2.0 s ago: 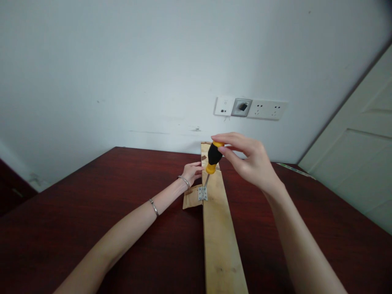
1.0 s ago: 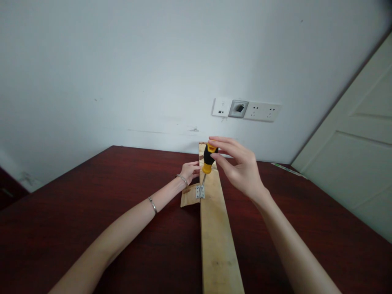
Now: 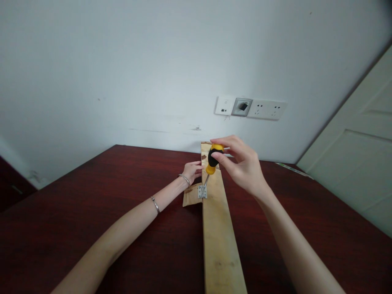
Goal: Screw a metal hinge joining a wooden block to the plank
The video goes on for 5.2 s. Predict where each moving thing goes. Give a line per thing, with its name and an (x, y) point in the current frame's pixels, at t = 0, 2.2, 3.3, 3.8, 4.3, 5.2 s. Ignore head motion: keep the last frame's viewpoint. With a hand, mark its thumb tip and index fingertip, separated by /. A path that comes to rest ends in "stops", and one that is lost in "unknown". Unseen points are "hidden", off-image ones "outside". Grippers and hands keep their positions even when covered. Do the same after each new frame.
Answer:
right hand: (215, 154)/(211, 146) (213, 160)/(212, 147) (214, 159)/(211, 140) (216, 163)/(211, 140) (216, 160)/(211, 136) (214, 163)/(209, 142)

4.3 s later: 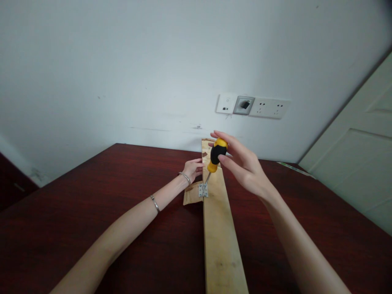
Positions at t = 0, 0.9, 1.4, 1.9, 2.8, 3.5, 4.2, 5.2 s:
yellow and black screwdriver: (214, 163) (213, 164) (214, 163) (216, 163) (224, 160) (219, 166) (218, 166) (215, 164)
right hand: (218, 159)/(213, 135) (216, 162)/(210, 140) (218, 160)/(214, 136) (213, 160)/(217, 141) (223, 155)/(231, 133) (219, 161)/(222, 138) (218, 161)/(220, 139) (218, 161)/(216, 132)

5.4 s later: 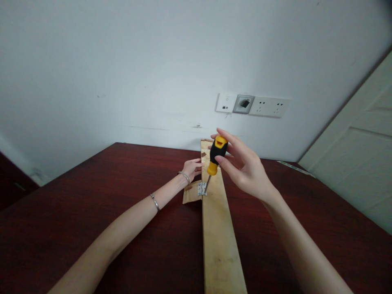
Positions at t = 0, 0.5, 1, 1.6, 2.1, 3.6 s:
right hand: (218, 160)/(216, 131) (220, 159)/(219, 134) (216, 156)/(219, 141) (222, 155)/(214, 145) (220, 157)/(209, 146) (219, 163)/(212, 148)

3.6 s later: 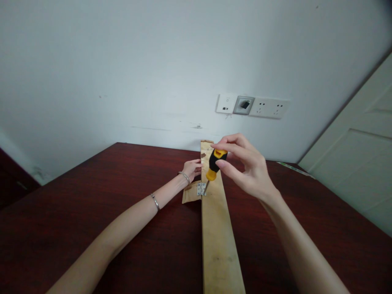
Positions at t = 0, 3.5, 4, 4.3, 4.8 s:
yellow and black screwdriver: (213, 170) (212, 171) (215, 169) (217, 167) (242, 153)
right hand: (217, 163)/(211, 148) (209, 170)/(208, 149) (208, 166)/(215, 146) (210, 163)/(216, 142) (247, 136)/(257, 124)

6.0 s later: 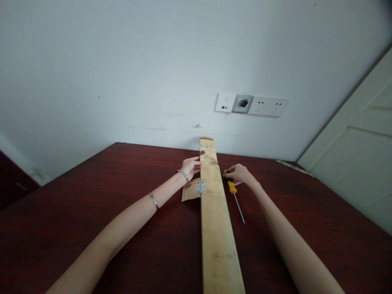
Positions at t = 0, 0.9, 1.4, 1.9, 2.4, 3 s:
left hand: (204, 163)/(204, 157) (204, 163)/(204, 157) (204, 162)/(204, 156) (204, 164)/(203, 158) (205, 162)/(204, 159) (186, 198)/(190, 173)
right hand: (223, 177)/(226, 175) (229, 165)/(234, 161) (211, 268)/(238, 236) (201, 226)/(225, 201) (203, 218)/(222, 198) (201, 218)/(216, 204)

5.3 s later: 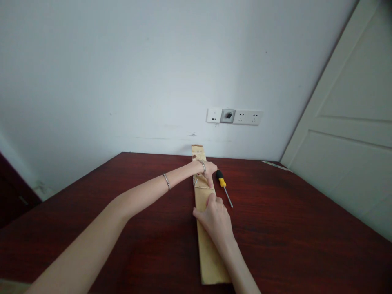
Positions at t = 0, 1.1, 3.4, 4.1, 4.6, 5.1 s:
long wooden plank: (206, 201) (210, 196) (285, 200) stops
small hinged wooden block: (202, 181) (190, 179) (257, 185) stops
left hand: (217, 175)/(215, 173) (181, 189)/(195, 166) unknown
right hand: (198, 209)/(208, 203) (203, 204)/(212, 204) (286, 212)/(296, 211) (285, 209)/(295, 209) (286, 210)/(297, 210) (284, 209)/(298, 212)

